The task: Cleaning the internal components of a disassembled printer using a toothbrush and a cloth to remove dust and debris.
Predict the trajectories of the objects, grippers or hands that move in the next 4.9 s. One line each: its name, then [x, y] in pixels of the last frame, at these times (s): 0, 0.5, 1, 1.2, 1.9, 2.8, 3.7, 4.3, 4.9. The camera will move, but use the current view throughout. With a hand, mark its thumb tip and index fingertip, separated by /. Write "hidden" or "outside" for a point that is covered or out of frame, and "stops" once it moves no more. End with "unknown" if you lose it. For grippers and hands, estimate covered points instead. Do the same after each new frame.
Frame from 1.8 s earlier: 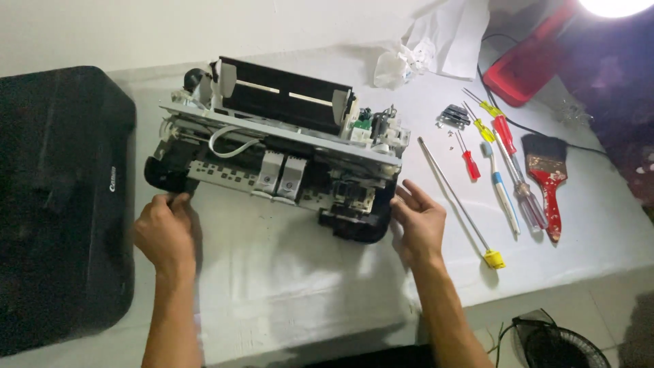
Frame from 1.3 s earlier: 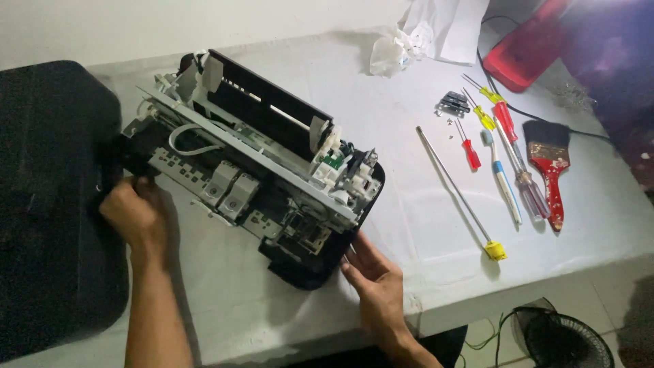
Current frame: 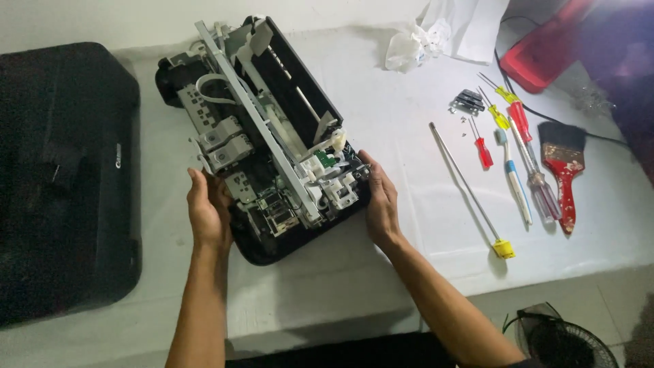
left hand: [188, 165]/[227, 156] [177, 160]/[204, 170] [293, 246]/[284, 240] [296, 248]/[288, 241] [300, 239]/[287, 212] [311, 227]/[302, 214] [314, 225]/[302, 211] [316, 221]/[304, 218] [314, 227]/[303, 214]
right hand: [374, 165]/[358, 150] [364, 166]/[355, 147] [326, 229]/[322, 218] [318, 221]/[315, 218] [320, 219]/[314, 214] [324, 216]/[321, 216] [337, 218]/[335, 222] [346, 218]/[340, 210] [346, 222]/[336, 219]

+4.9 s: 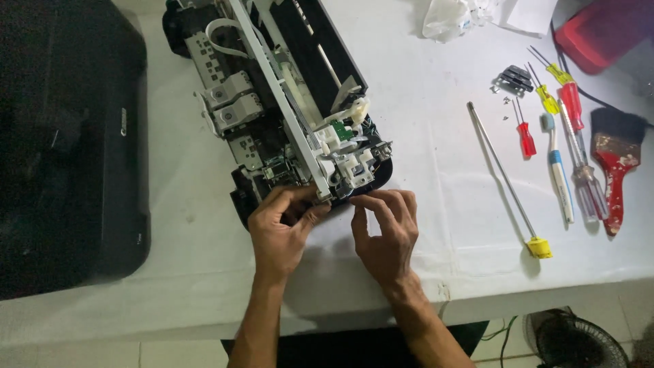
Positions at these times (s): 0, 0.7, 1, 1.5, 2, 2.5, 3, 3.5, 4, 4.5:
small white plastic gear part: hidden hidden hidden hidden hidden [340, 218] [372, 222] [371, 232] stops
left hand: [328, 206]/[317, 191] [309, 191]/[311, 191] [309, 187]/[308, 193] [311, 197]/[314, 200] [306, 203]/[311, 206] [334, 228]/[332, 228] [377, 231]/[367, 225] [375, 235]/[363, 230] [375, 237]/[367, 231] [373, 236]/[362, 238]
right hand: [362, 203]/[352, 199] [360, 205]/[350, 200] [360, 205]/[350, 201] [361, 204]/[360, 191] [358, 207]/[363, 190] [367, 233]/[374, 215] [382, 228]/[378, 218] [386, 209]/[352, 206] [370, 211]/[384, 212] [368, 202]/[367, 202]

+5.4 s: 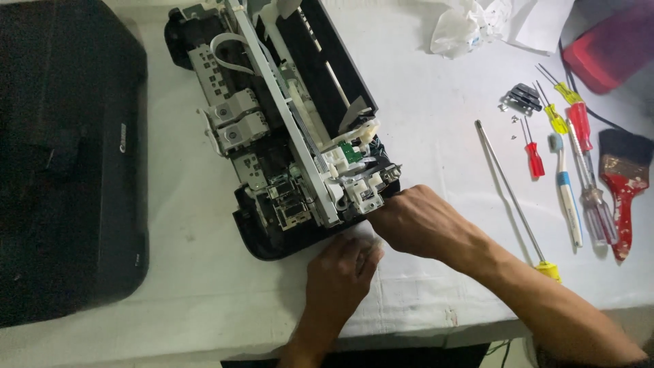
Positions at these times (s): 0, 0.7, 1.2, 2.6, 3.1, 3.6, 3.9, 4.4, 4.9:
long yellow-handled screwdriver: [516, 203] [516, 203] [516, 203] [556, 274] [509, 286] [485, 283] [494, 290] [550, 289] [564, 202]
left hand: [376, 251]/[368, 249] [370, 251]/[366, 253] [370, 252]/[367, 251] [455, 246]/[466, 229] [384, 273]/[387, 258] [374, 255]/[368, 235] [374, 254]/[371, 239] [386, 258]/[363, 234] [386, 237]/[391, 221]
right hand: [380, 217]/[385, 223] [369, 227]/[373, 220] [380, 225]/[376, 222] [586, 273]/[585, 299] [441, 250]/[448, 250] [406, 233]/[410, 237] [417, 242]/[421, 246] [533, 273]/[533, 277] [513, 222]/[510, 216]

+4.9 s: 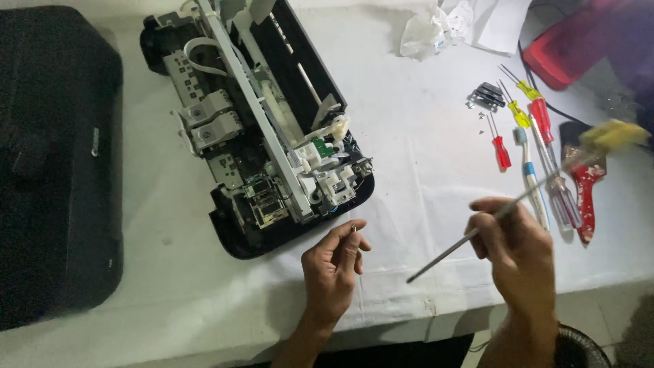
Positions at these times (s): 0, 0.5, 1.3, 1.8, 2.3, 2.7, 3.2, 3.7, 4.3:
long yellow-handled screwdriver: [521, 198] [402, 203] [407, 207] stops
small metal spring: [354, 230] [394, 206] [405, 215] [407, 217] [409, 218] [411, 217] [404, 219] [400, 217] hidden
left hand: [360, 238]/[365, 222] [398, 211]/[394, 216] [409, 218]/[405, 225] [413, 220]/[400, 224] [402, 222]/[400, 225] [403, 220]/[407, 223] [406, 221]/[397, 237] [402, 218]/[394, 228] [330, 242]/[322, 234]
right hand: [477, 219]/[474, 213] [399, 206]/[405, 191] [429, 200]/[422, 203] [414, 203]/[410, 211] [420, 209]/[418, 215] [422, 209]/[422, 214] [414, 217]/[410, 208] [408, 219]/[410, 213] [336, 241]/[336, 236]

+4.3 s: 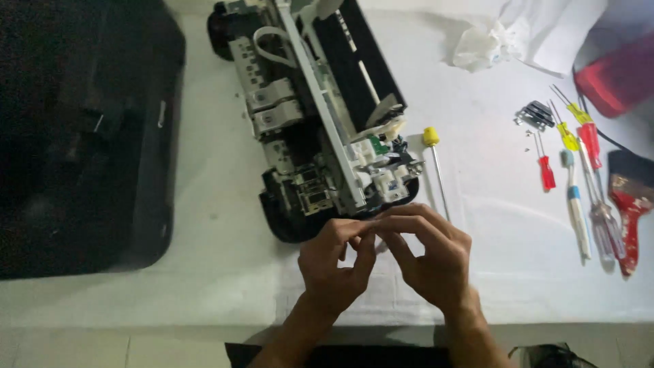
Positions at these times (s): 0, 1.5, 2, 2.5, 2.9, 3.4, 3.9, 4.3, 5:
small white plastic gear part: hidden [391, 250] [391, 250] [391, 250] [391, 250] [385, 246] [371, 253] [362, 262] [253, 196]
small metal spring: hidden [203, 166] [117, 88] [114, 97] [107, 81] stops
left hand: [373, 234]/[368, 225] [196, 167]/[191, 164] [93, 82]/[99, 82] [88, 93]/[87, 83] [107, 50]/[82, 32] [349, 251]/[353, 237] [375, 271]/[371, 243] [363, 267]/[360, 248] [258, 198]/[269, 199]
right hand: [379, 234]/[381, 228] [259, 289]/[247, 284] [259, 302]/[250, 298] [260, 300]/[250, 296] [275, 295]/[262, 288] [392, 249]/[384, 236] [379, 256]/[365, 257] [374, 262]/[364, 254] [442, 196]/[446, 171]

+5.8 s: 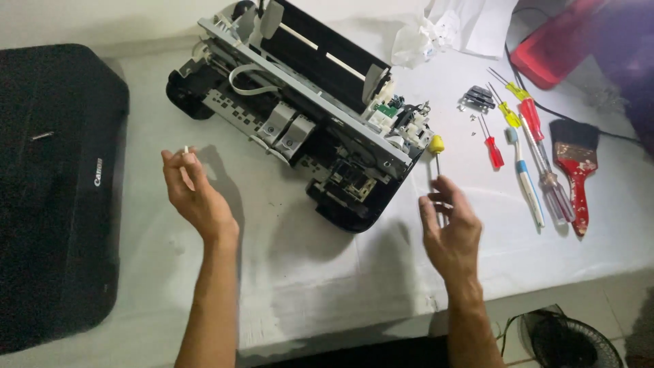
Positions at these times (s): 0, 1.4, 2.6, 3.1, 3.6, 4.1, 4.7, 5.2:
blue and white toothbrush: [524, 177] [524, 177] [528, 165] [548, 133] [370, 168] [360, 172] [360, 163] [374, 164]
small white plastic gear part: [187, 151] [156, 177] [352, 164] [337, 156] [319, 161] [309, 168] [328, 168] [308, 159]
left hand: [185, 150]/[193, 156] [152, 172]/[168, 170] [361, 174]/[355, 148] [341, 168]/[335, 137] [324, 170]/[317, 148] [316, 169]/[320, 157] [322, 168]/[331, 164] [303, 158]/[318, 151]
right hand: [424, 198]/[440, 178] [461, 107]/[433, 95] [522, 157]/[531, 147] [552, 119]/[555, 112] [364, 166]/[360, 148] [368, 177]/[353, 170] [370, 167]/[352, 157] [388, 162]/[370, 160]

